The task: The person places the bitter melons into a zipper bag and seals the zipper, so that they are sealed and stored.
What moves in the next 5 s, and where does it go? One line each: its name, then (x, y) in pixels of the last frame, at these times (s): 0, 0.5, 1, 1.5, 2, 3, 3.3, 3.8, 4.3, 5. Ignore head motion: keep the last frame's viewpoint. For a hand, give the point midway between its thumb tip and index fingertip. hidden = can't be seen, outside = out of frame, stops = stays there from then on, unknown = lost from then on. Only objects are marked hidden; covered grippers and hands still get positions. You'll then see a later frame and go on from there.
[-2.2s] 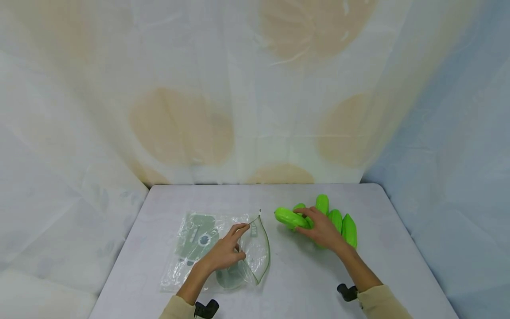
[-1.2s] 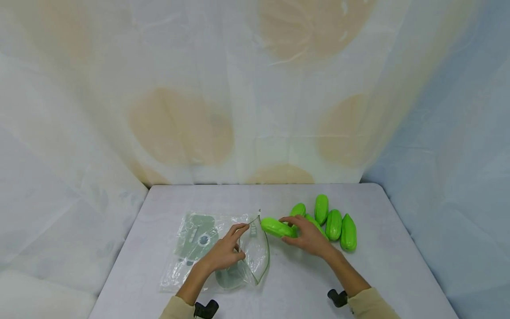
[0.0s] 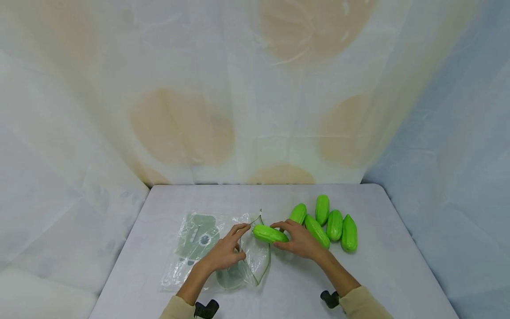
green bitter melon: (270, 235) (268, 235) (265, 237) (262, 240) (261, 241) (260, 243) (259, 242) (257, 239) (253, 236) (249, 232)
right hand: (273, 236) (271, 234) (270, 240) (268, 245) (268, 245) (269, 246) (269, 245) (268, 243) (267, 239) (265, 236)

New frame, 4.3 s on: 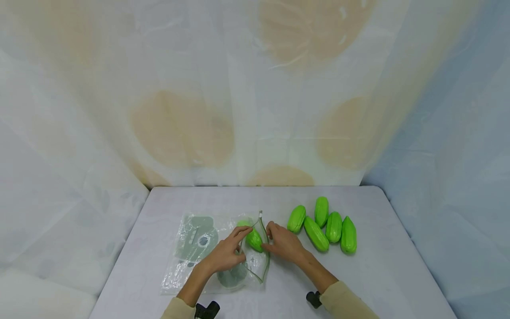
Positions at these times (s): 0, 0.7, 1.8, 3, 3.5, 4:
right hand: (266, 241) (265, 238) (264, 237) (285, 232) (303, 232) (314, 235)

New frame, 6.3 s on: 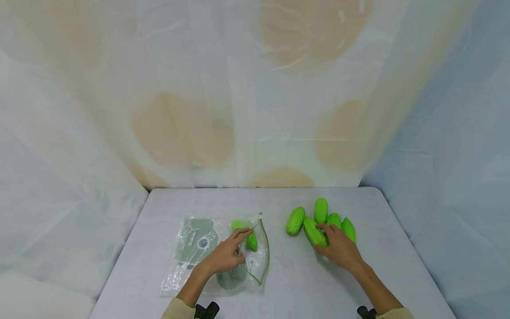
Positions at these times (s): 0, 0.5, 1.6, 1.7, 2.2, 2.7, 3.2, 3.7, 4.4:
green bitter melon: (315, 233) (314, 231) (312, 230) (311, 230) (308, 230) (306, 231) (303, 232) (300, 232) (295, 233)
right hand: (317, 236) (317, 234) (314, 233) (314, 233) (311, 234) (309, 233) (306, 234) (303, 235) (299, 237)

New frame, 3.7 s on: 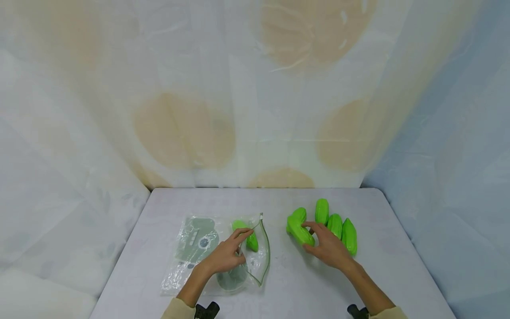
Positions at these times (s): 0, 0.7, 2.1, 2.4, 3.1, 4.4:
green bitter melon: (300, 232) (296, 233) (282, 242) (280, 243) (275, 247) (262, 245)
right hand: (303, 235) (299, 237) (286, 246) (284, 246) (279, 249) (267, 247)

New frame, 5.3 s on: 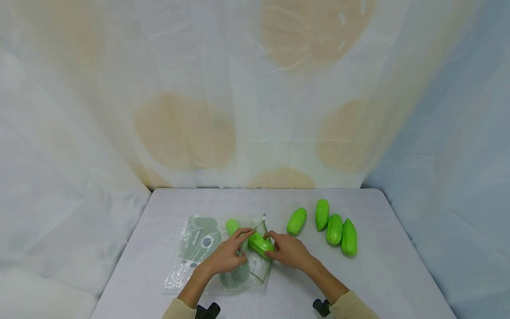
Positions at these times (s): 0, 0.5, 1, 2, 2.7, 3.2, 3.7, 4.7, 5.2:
green bitter melon: (237, 233) (235, 233) (231, 233) (225, 233) stops
green bitter melon: (260, 245) (259, 244) (252, 241) (244, 233) stops
right hand: (265, 247) (266, 246) (263, 249) (260, 250) (259, 249) (264, 247) (274, 236) (297, 215) (297, 216)

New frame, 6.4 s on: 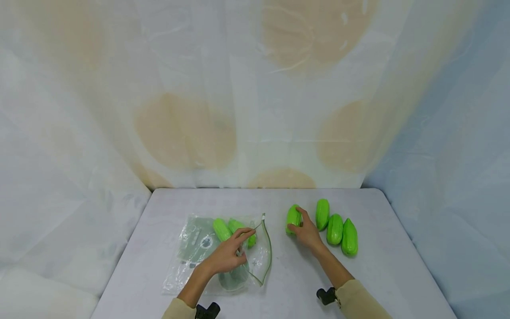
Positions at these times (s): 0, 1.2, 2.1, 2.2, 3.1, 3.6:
green bitter melon: (293, 220) (282, 218) (278, 230) (277, 232) (275, 240) (271, 241)
right hand: (294, 216) (284, 218) (282, 231) (282, 233) (280, 239) (274, 241)

